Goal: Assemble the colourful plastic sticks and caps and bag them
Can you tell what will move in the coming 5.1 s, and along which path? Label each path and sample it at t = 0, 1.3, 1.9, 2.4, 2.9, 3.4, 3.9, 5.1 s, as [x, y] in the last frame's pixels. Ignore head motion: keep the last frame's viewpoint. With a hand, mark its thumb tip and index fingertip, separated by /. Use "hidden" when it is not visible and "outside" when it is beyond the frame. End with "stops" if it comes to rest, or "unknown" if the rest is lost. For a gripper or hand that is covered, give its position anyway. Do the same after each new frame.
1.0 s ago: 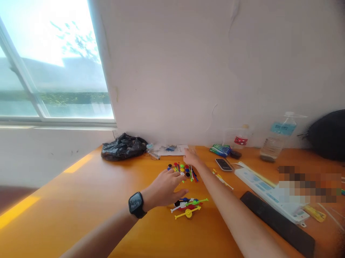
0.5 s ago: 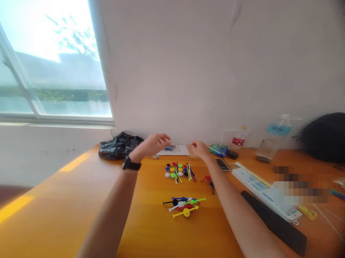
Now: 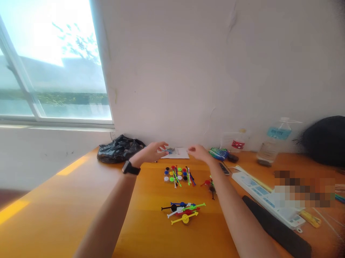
small clear plastic bag: [178, 151] [173, 141] [171, 138] [167, 168] [172, 161] [177, 174] [178, 175] [164, 160]
left hand: [170, 153]/[169, 148] [167, 135]/[164, 132] [164, 137]/[158, 138] [169, 146]/[183, 153] [174, 161]/[183, 154] [186, 187]/[193, 176] [184, 190]/[188, 174] [161, 175]/[168, 163]
right hand: [188, 154]/[188, 153] [176, 143]/[178, 132] [187, 141]/[189, 139] [178, 154]/[178, 156] [180, 166]/[176, 165] [178, 200]/[184, 188] [182, 205]/[174, 182] [173, 210]/[171, 203]

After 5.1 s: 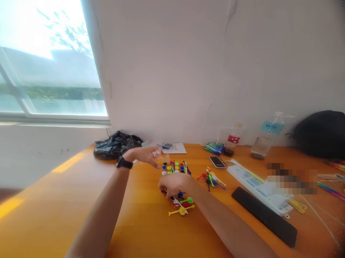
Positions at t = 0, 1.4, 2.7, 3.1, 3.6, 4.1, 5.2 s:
small clear plastic bag: [161, 155] [168, 150] [165, 145] [163, 145] [156, 134] [155, 135] [165, 145]
bunch of black, blue and white capped sticks: [177, 198] [178, 144] [167, 145] [160, 147] [155, 144] [153, 144] [159, 151]
bunch of yellow, red and green capped sticks: [184, 206] [184, 206] [184, 206] [184, 206] [183, 202] [185, 207] [199, 126]
left hand: [159, 169]/[165, 157] [171, 167]/[180, 150] [173, 155]/[179, 137] [165, 150]/[173, 134] [152, 126]/[163, 123] [150, 126]/[161, 124] [170, 152]/[179, 132]
right hand: [170, 202]/[169, 195] [181, 134]/[183, 133] [173, 139]/[175, 140] [179, 146]/[183, 150] [176, 213]/[184, 196] [183, 209]/[180, 202] [205, 118]/[206, 117]

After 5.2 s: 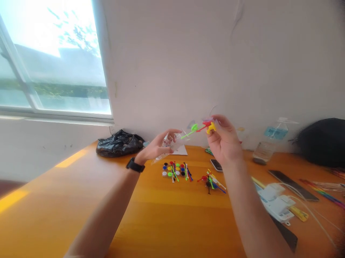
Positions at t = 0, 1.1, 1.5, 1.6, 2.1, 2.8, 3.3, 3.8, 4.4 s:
small clear plastic bag: [168, 145] [173, 141] [176, 143] [176, 143] [176, 146] [173, 151] [174, 157] [182, 165] [171, 162]
bunch of black, blue and white capped sticks: [162, 150] [166, 147] [169, 149] [169, 149] [168, 155] [165, 163] [171, 162] [183, 172] [170, 167]
bunch of yellow, red and green capped sticks: [204, 128] [187, 135] [181, 142] [181, 142] [180, 143] [178, 150] [178, 151] [181, 162] [172, 161]
left hand: [172, 152]/[182, 133] [172, 152]/[183, 131] [174, 153]/[187, 132] [175, 153]/[187, 133] [181, 152]/[187, 138] [184, 152]/[185, 134] [181, 149]/[185, 140] [178, 157]/[177, 154] [178, 154]/[174, 152]
right hand: [209, 120]/[210, 119] [194, 128]/[192, 128] [187, 134]/[183, 136] [186, 135]/[182, 137] [182, 137]/[179, 137] [189, 151]/[178, 140] [188, 141]/[182, 139] [190, 145]/[188, 146] [181, 154]/[182, 155]

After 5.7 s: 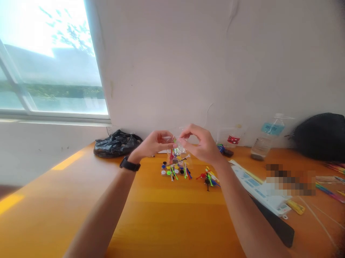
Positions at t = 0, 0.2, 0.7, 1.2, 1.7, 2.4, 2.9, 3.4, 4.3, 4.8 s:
small clear plastic bag: [176, 152] [176, 148] [175, 151] [177, 153] [178, 153] [176, 149] [175, 150] [172, 145] [173, 153] [174, 150]
bunch of black, blue and white capped sticks: [177, 161] [173, 160] [172, 161] [173, 164] [174, 162] [173, 158] [170, 160] [168, 155] [168, 164] [169, 159]
left hand: [179, 147]/[176, 144] [176, 140]/[172, 141] [173, 134]/[170, 135] [169, 131]/[169, 129] [168, 131]/[171, 131] [169, 132]/[170, 129] [168, 131]/[167, 131] [171, 134]/[171, 138] [172, 138]/[174, 137] [168, 134]/[174, 136]
right hand: [181, 140]/[182, 141] [183, 136]/[185, 123] [187, 130]/[188, 136] [191, 130]/[188, 130] [195, 128]/[193, 131] [188, 130]/[185, 128] [190, 131]/[186, 132] [180, 137]/[178, 128] [183, 138]/[179, 137] [188, 135]/[181, 137]

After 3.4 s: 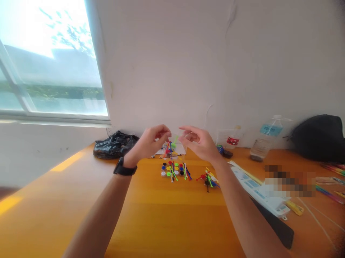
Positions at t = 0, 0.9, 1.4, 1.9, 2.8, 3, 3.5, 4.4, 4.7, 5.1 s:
small clear plastic bag: [172, 146] [174, 153] [174, 151] [176, 146] [178, 155] [177, 157] [173, 152] [181, 149] stops
bunch of black, blue and white capped sticks: [168, 156] [169, 165] [170, 160] [171, 155] [174, 162] [174, 164] [168, 160] [176, 161] stops
bunch of yellow, red and green capped sticks: [170, 148] [170, 154] [171, 151] [173, 147] [176, 155] [176, 156] [172, 151] [181, 145] stops
left hand: [172, 135]/[171, 139] [173, 139]/[174, 137] [168, 135]/[174, 137] [175, 137]/[175, 132] [179, 143]/[178, 144] [179, 144]/[180, 149] [173, 138]/[171, 146] [178, 132]/[178, 142] stops
right hand: [180, 138]/[178, 129] [183, 139]/[179, 138] [188, 136]/[181, 138] [187, 135]/[179, 133] [182, 142]/[183, 150] [180, 143]/[181, 151] [180, 136]/[181, 143] [188, 129]/[187, 137] stops

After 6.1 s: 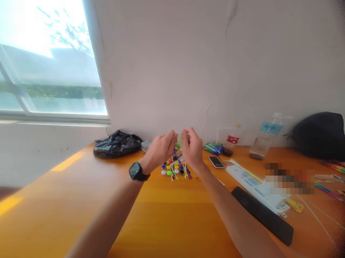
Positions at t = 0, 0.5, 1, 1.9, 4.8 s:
small clear plastic bag: [177, 148] [173, 146] [178, 158] [179, 145] [179, 146]
bunch of black, blue and white capped sticks: [172, 160] [174, 163] [175, 166] [176, 147] hidden
bunch of yellow, red and green capped sticks: [178, 146] [170, 147] [177, 158] [179, 145] [179, 145]
left hand: [177, 136]/[173, 145] [173, 140]/[176, 142] [174, 145]/[173, 149] [168, 144]/[164, 148] [154, 140]/[154, 140]
right hand: [183, 130]/[183, 138] [179, 138]/[179, 142] [184, 144]/[184, 148] [190, 142]/[188, 142] unknown

